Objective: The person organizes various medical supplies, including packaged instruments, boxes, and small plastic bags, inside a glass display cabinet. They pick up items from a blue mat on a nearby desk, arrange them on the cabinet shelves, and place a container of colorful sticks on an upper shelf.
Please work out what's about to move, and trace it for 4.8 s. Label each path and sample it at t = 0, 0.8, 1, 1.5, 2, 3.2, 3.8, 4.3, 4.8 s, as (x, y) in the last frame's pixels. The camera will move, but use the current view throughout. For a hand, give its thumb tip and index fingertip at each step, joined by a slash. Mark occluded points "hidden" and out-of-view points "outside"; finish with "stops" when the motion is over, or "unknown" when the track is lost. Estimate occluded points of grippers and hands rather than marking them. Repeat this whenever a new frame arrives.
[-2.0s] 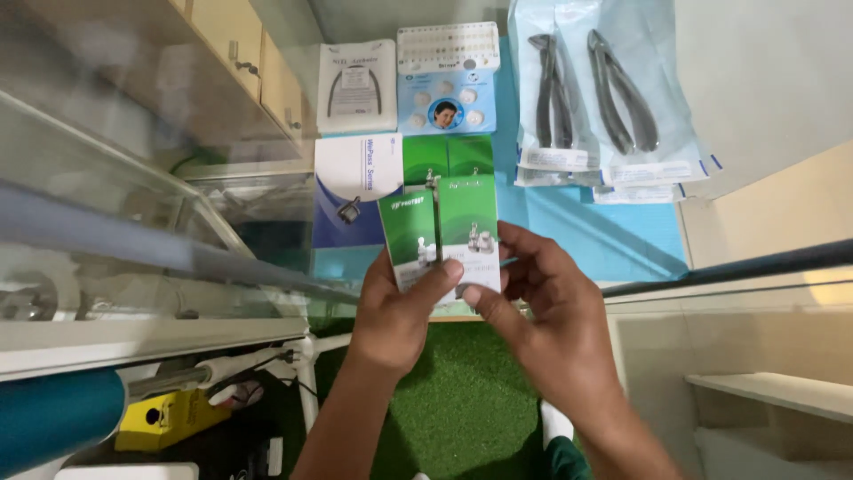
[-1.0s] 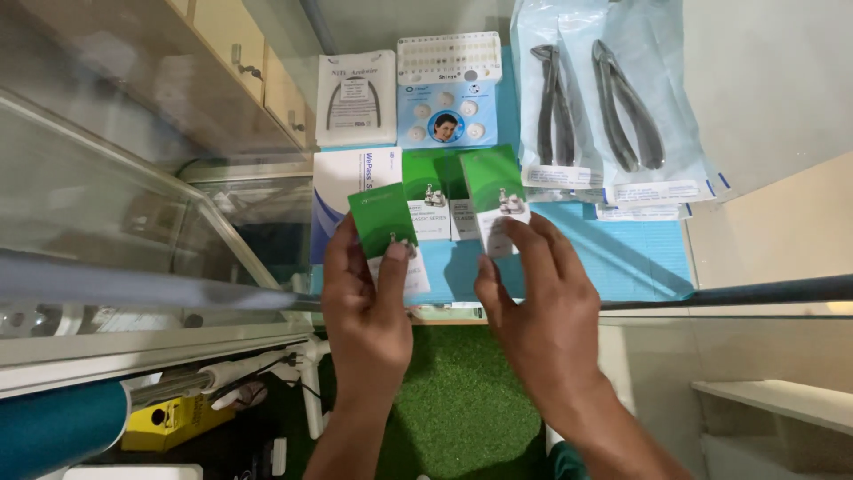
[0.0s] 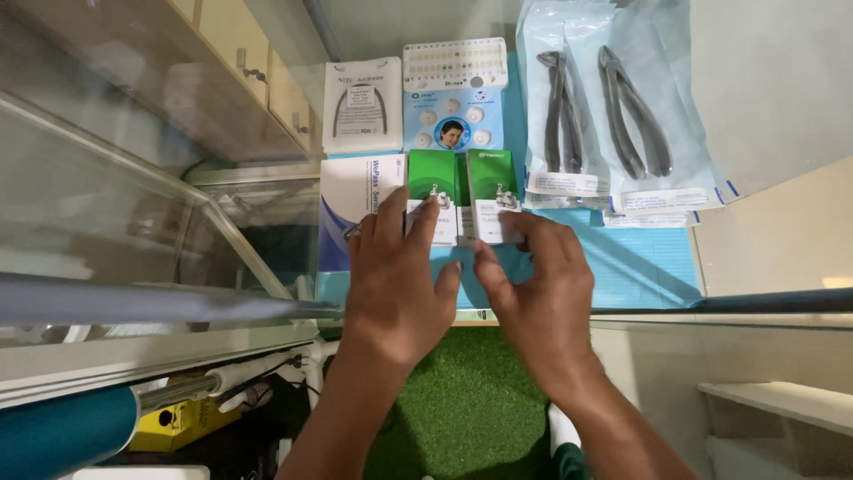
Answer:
green and white box: (494, 196) (486, 195) (487, 192) (485, 187) (415, 196) stops
left hand: (452, 261)/(430, 204) (462, 254)/(441, 211) (456, 250)/(442, 212) (444, 249)/(441, 209) (474, 375)/(458, 380) outside outside outside outside
right hand: (481, 251)/(510, 221) (485, 247)/(491, 218) (483, 245)/(490, 215) (493, 246)/(499, 214) (526, 313)/(548, 318) outside outside outside outside

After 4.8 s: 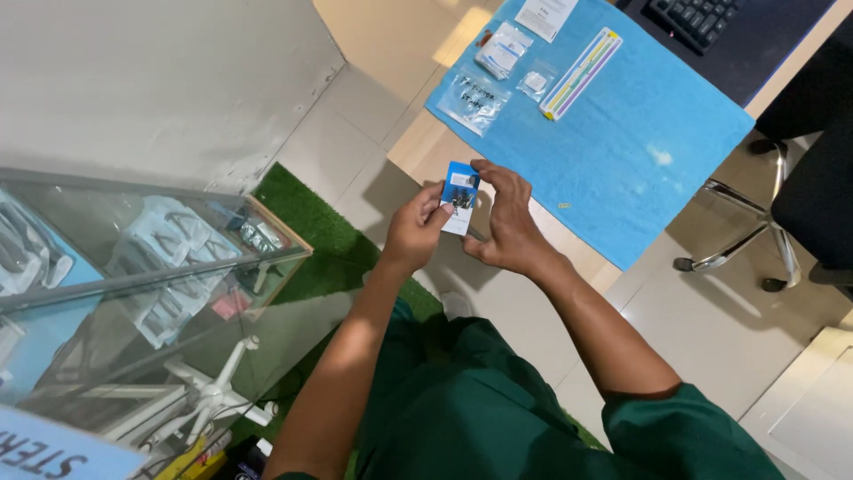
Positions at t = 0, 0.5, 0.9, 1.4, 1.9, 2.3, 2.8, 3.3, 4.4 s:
blue and white pack of metal parts: (460, 197) (442, 201) (438, 206) (391, 253) (248, 381) (138, 478) (90, 465) (84, 322) (98, 301)
left hand: (450, 206)/(449, 183) (435, 217)/(423, 175) (434, 238)/(412, 184) (398, 311)/(352, 248) outside/(153, 453) outside outside (1, 399)/outside (7, 390)/outside
right hand: (469, 237)/(479, 172) (458, 244)/(478, 183) (460, 249)/(481, 197) (426, 300)/(438, 252) (297, 427)/(261, 404) outside outside outside (20, 370)/(6, 361)

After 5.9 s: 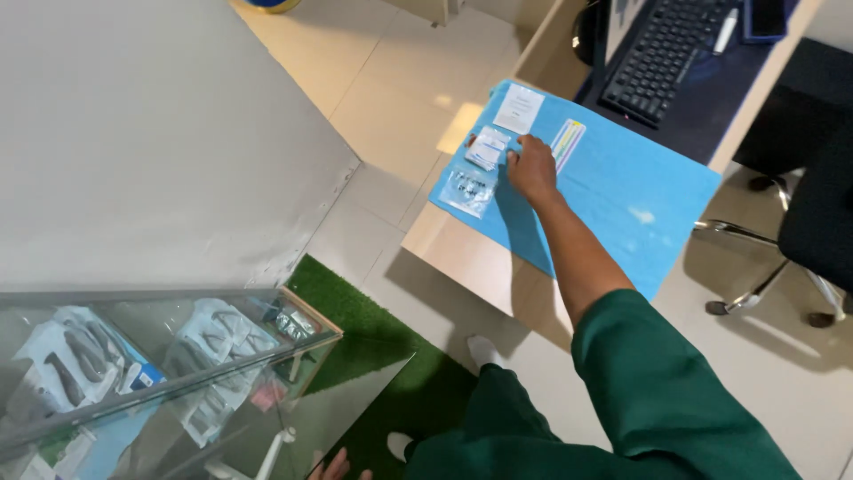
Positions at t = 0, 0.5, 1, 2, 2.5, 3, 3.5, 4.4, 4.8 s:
long clear case of colorful sticks: (562, 148) (553, 155) (558, 160) (509, 307) (481, 322) (539, 318) (485, 319) (469, 316) (467, 318)
right hand: (509, 156)/(519, 143) (559, 130)/(582, 122) (553, 149)/(585, 146) (579, 287)/(570, 273) (539, 321)/(538, 309) (485, 330)/(477, 324) (534, 285)/(523, 282) (514, 280)/(502, 277) (514, 279)/(501, 283)

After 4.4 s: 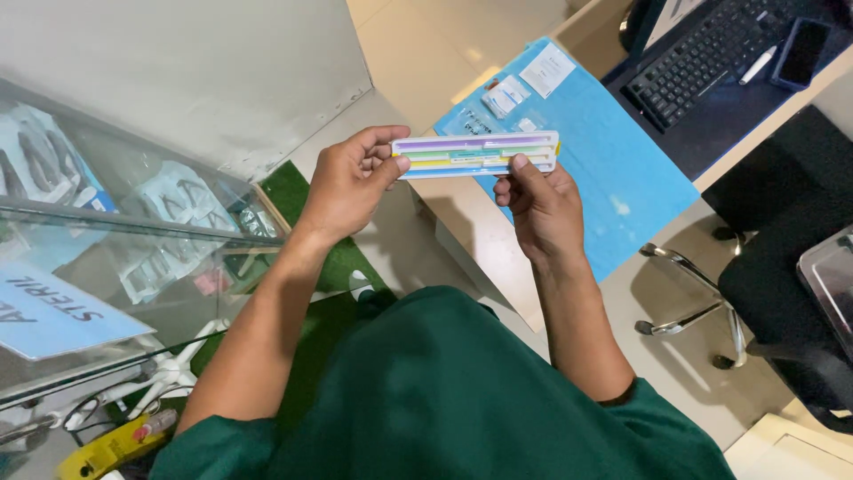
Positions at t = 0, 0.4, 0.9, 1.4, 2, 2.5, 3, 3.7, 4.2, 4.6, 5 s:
long clear case of colorful sticks: (476, 155) (474, 155) (473, 157) (469, 157) (402, 191) (139, 440) outside outside outside outside outside
left hand: (406, 161)/(407, 133) (405, 161)/(406, 131) (404, 162)/(404, 133) (400, 164)/(399, 134) (344, 211)/(338, 178) (168, 424)/(166, 394) outside outside outside outside outside
right hand: (521, 156)/(510, 155) (521, 156)/(507, 160) (521, 156)/(506, 160) (527, 156)/(506, 160) (486, 161)/(463, 171) (256, 328)/(252, 334) (21, 443)/(33, 439) outside outside outside outside

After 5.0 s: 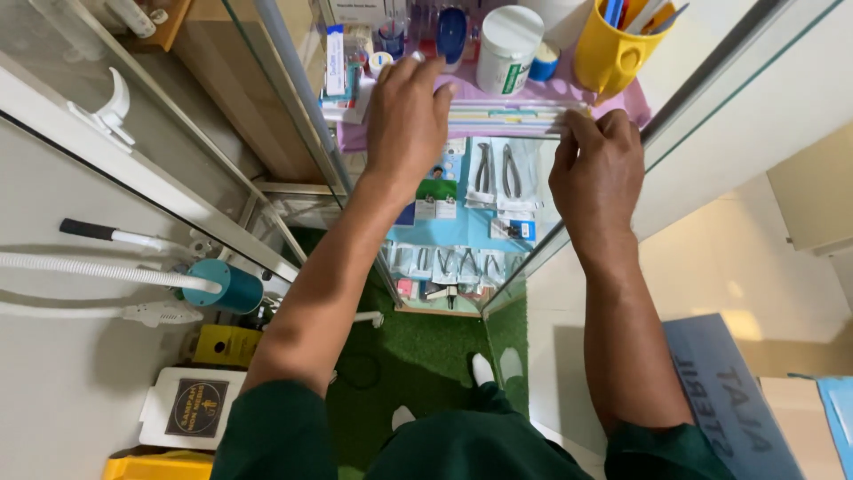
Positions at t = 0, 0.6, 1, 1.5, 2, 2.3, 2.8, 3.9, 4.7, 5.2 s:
bottle with dark blue cap: (452, 37) (454, 44) (457, 71) stops
small white-capped vial: (417, 59) hidden hidden hidden (394, 48) stops
slim white and blue box: (335, 60) (335, 60) (335, 60) (335, 60) hidden hidden hidden (324, 83) (314, 81) (355, 51)
left hand: (454, 91)/(444, 66) (460, 54)/(446, 34) (436, 90)/(432, 38) (404, 73)/(403, 52) (387, 56)/(396, 34) (369, 50)/(380, 40) (361, 23)/(365, 2) (271, 190)/(259, 171) (287, 191)/(278, 172) (484, 364)/(489, 342)
right hand: (569, 132)/(569, 115) (565, 135)/(564, 118) (562, 138)/(560, 121) (559, 140)/(558, 123) (558, 137)/(555, 120) (554, 137)/(552, 122) (530, 131)/(532, 118) (352, 103)/(342, 86) (345, 115)/(339, 105) (484, 299)/(484, 290)

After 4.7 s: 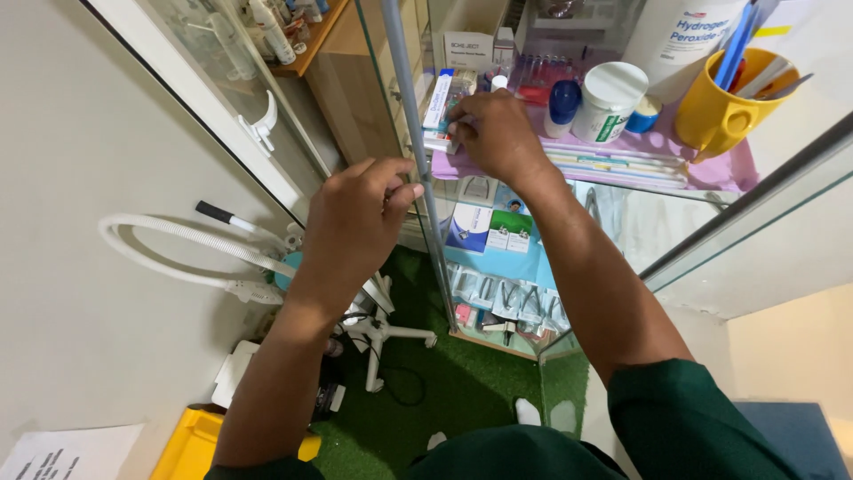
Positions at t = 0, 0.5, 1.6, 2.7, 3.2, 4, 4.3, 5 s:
slim white and blue box: (439, 100) (483, 77) hidden hidden hidden hidden hidden hidden
small plastic packets with white and blue labels: hidden hidden outside outside outside outside outside (755, 474)
left hand: (419, 186)/(412, 169) (562, 383)/(566, 362) (587, 468)/(565, 427) outside outside outside (780, 476)/outside (707, 436)/(729, 436)
right hand: (458, 132)/(455, 122) (559, 322)/(560, 314) outside outside outside outside outside (679, 460)/(743, 456)

